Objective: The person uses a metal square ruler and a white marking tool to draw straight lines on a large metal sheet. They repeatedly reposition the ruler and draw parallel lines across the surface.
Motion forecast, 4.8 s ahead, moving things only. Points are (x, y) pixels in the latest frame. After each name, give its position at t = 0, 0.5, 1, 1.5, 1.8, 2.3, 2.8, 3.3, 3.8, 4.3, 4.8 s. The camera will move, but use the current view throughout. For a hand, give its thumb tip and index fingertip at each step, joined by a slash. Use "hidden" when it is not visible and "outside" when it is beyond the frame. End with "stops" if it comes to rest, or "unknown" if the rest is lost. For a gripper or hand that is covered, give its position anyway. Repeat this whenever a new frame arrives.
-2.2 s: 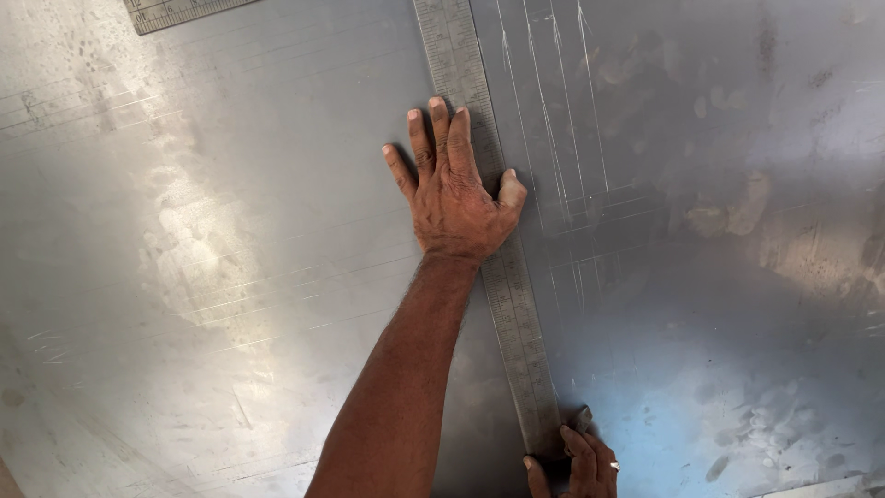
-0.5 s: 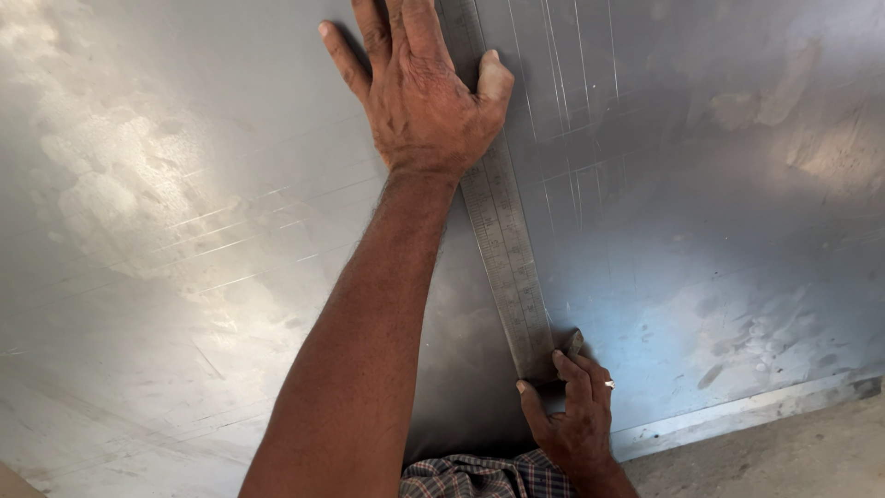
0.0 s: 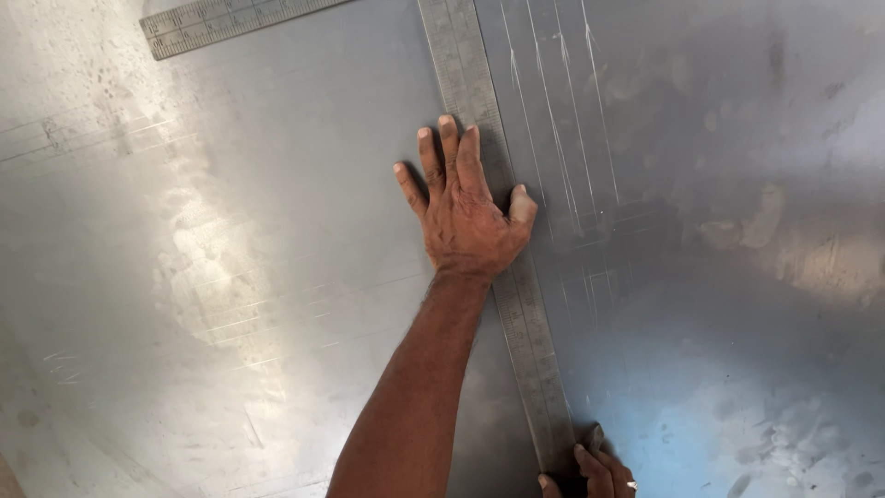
L-shaped metal square ruler: (477, 111) (477, 113) (479, 118) (481, 116) (480, 119) (492, 157) (490, 161) (479, 162) (456, 90) (462, 84) (467, 85)
small marking tool: (596, 436) (597, 442) (597, 448) (599, 445) (598, 445) (594, 438) (591, 425) (588, 424) (612, 349) (505, 25) (479, 0)
left hand: (517, 197)/(467, 129) (516, 200)/(469, 133) (517, 203)/(470, 137) (517, 204)/(472, 137) (518, 206)/(474, 142) (511, 198)/(464, 134) (530, 205)/(463, 131) (499, 265)/(454, 135) (512, 259)/(456, 115) (509, 255)/(468, 114) (511, 251)/(468, 111)
right hand: (549, 472)/(581, 450) (546, 480)/(581, 457) (549, 482)/(586, 461) (550, 481)/(583, 463) (552, 484)/(586, 463) (544, 488)/(577, 454) (542, 470)/(576, 435) (543, 472)/(574, 437) (609, 380)/(618, 345) (522, 26)/(527, 40) (485, 18)/(499, 29)

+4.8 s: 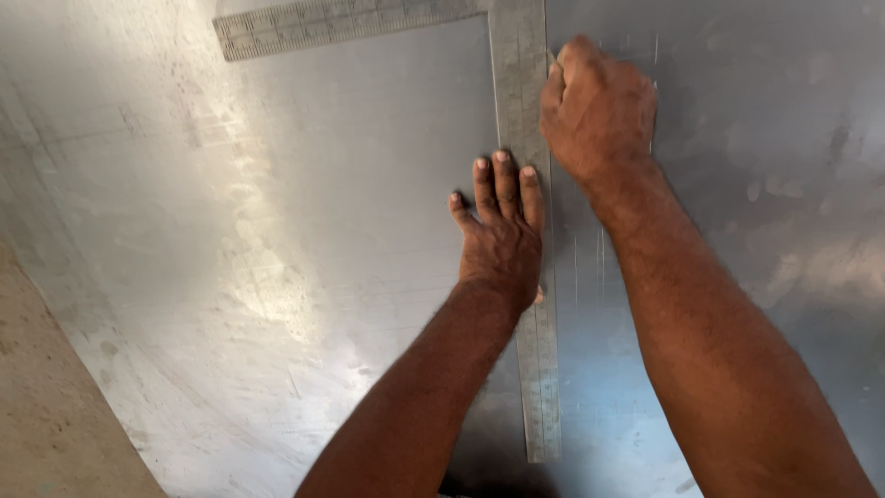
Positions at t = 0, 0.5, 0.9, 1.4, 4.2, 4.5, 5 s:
L-shaped metal square ruler: (526, 142) (526, 143) (525, 146) (526, 147) (526, 196) (514, 130) (518, 129)
small marking tool: (553, 58) (570, 83) (560, 169) hidden (563, 437) stops
left hand: (537, 298)/(523, 168) (540, 300)/(525, 170) (539, 300)/(525, 172) (537, 291)/(523, 164) (535, 213)/(506, 155) (538, 224)/(499, 151) (548, 222)/(504, 151)
right hand: (556, 77)/(567, 88) (575, 103)/(586, 121) (558, 156)/(571, 166) (561, 282)/(568, 276) (515, 463)/(555, 442) stops

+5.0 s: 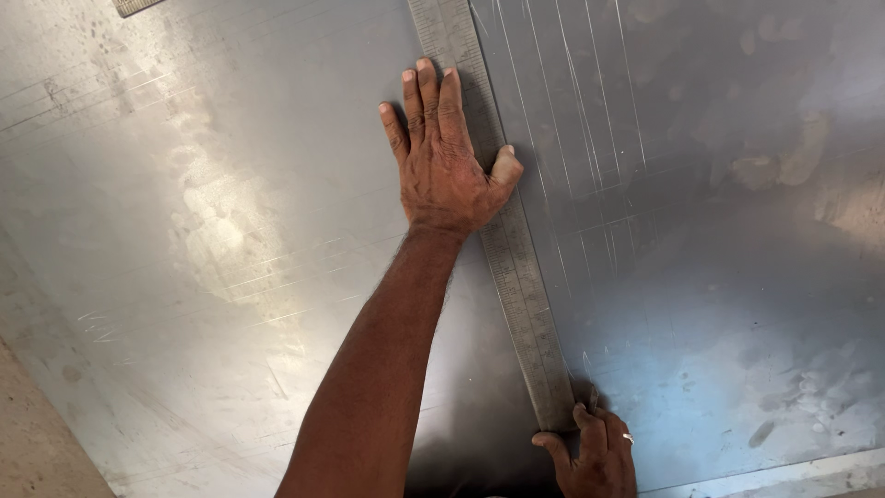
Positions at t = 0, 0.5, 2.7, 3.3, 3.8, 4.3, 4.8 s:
L-shaped metal square ruler: (460, 58) (464, 62) (492, 129) (473, 104) (452, 60) (471, 108) (468, 104)
small marking tool: (593, 398) (593, 401) (591, 392) (597, 422) stops
left hand: (510, 145)/(443, 70) (510, 154)/(448, 72) (511, 143)/(452, 74) (513, 156)/(449, 89) (504, 156)/(445, 84) stops
right hand: (536, 441)/(580, 412) (536, 440)/(582, 406) (542, 425)/(578, 401) (546, 423)/(587, 409) unknown

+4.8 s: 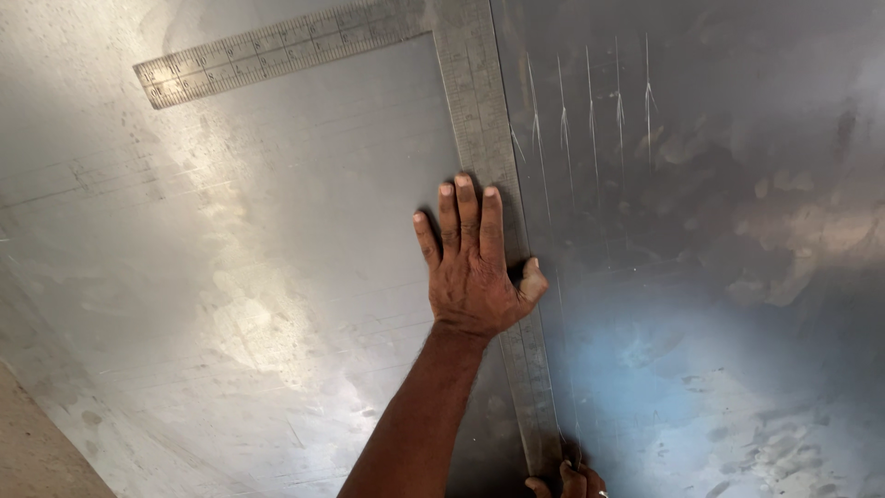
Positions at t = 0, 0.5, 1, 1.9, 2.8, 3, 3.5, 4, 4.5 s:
L-shaped metal square ruler: (489, 167) (490, 151) (502, 204) (486, 141) (484, 148) (484, 146) (488, 146) (491, 150) (482, 182)
small marking tool: (577, 454) (579, 455) (575, 440) (578, 439) (524, 73) (510, 59) (541, 232) (512, 53) (549, 300)
left hand: (528, 254)/(483, 188) (535, 243)/(483, 175) (524, 268)/(480, 168) (518, 310)/(485, 168) (519, 320)/(490, 177) (520, 319)/(489, 175) (517, 317)/(492, 174) (523, 316)/(494, 177) (521, 316)/(497, 186)
right hand: (533, 470)/(571, 462) (534, 477)/(569, 461) (526, 469)/(562, 449) (543, 473)/(568, 453) (527, 83)/(537, 92) (513, 72)/(524, 86) (538, 223)/(550, 234) (510, 76)/(525, 86) (555, 320)/(564, 325)

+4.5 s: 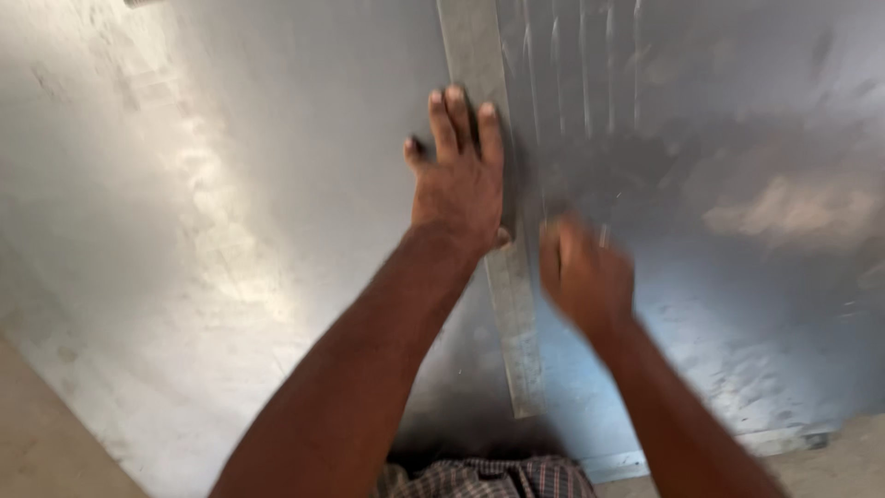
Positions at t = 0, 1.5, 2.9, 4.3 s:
L-shaped metal square ruler: (478, 80) (520, 278) (675, 360) hidden
small marking tool: (545, 221) (570, 372) hidden hidden
left hand: (514, 227)/(494, 85) (526, 230)/(478, 94) (215, 218)/(107, 188) (285, 181)/(181, 157)
right hand: (550, 240)/(559, 247) (572, 393)/(576, 370) (628, 420)/(655, 436) unknown

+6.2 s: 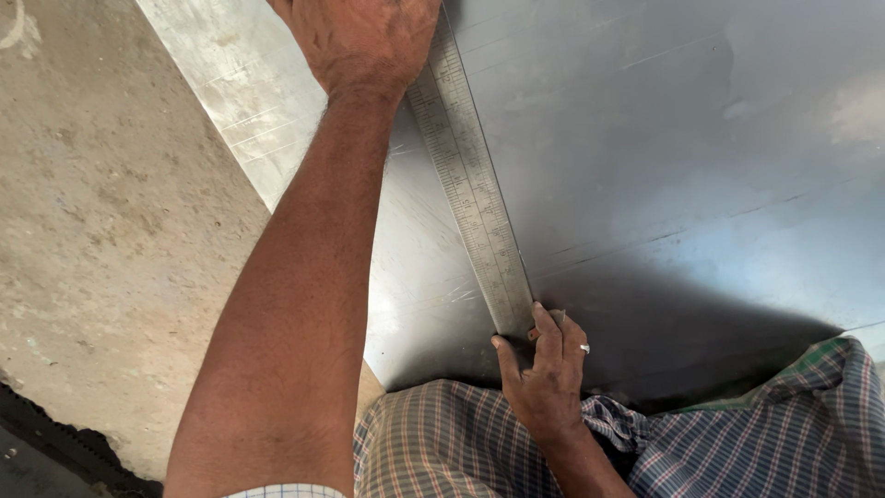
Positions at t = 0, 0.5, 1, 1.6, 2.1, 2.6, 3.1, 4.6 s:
L-shaped metal square ruler: (445, 90) outside outside outside outside (422, 24) (423, 26) outside
small marking tool: (561, 315) (558, 298) (556, 284) (549, 288) (535, 295) (540, 292) (537, 287) (533, 274)
right hand: (498, 346)/(540, 308) (506, 342)/(541, 306) (501, 313)/(541, 282) (497, 319)/(536, 290) (484, 328)/(522, 289) (482, 326)/(521, 289) (480, 321)/(518, 285) (481, 312)/(517, 268)

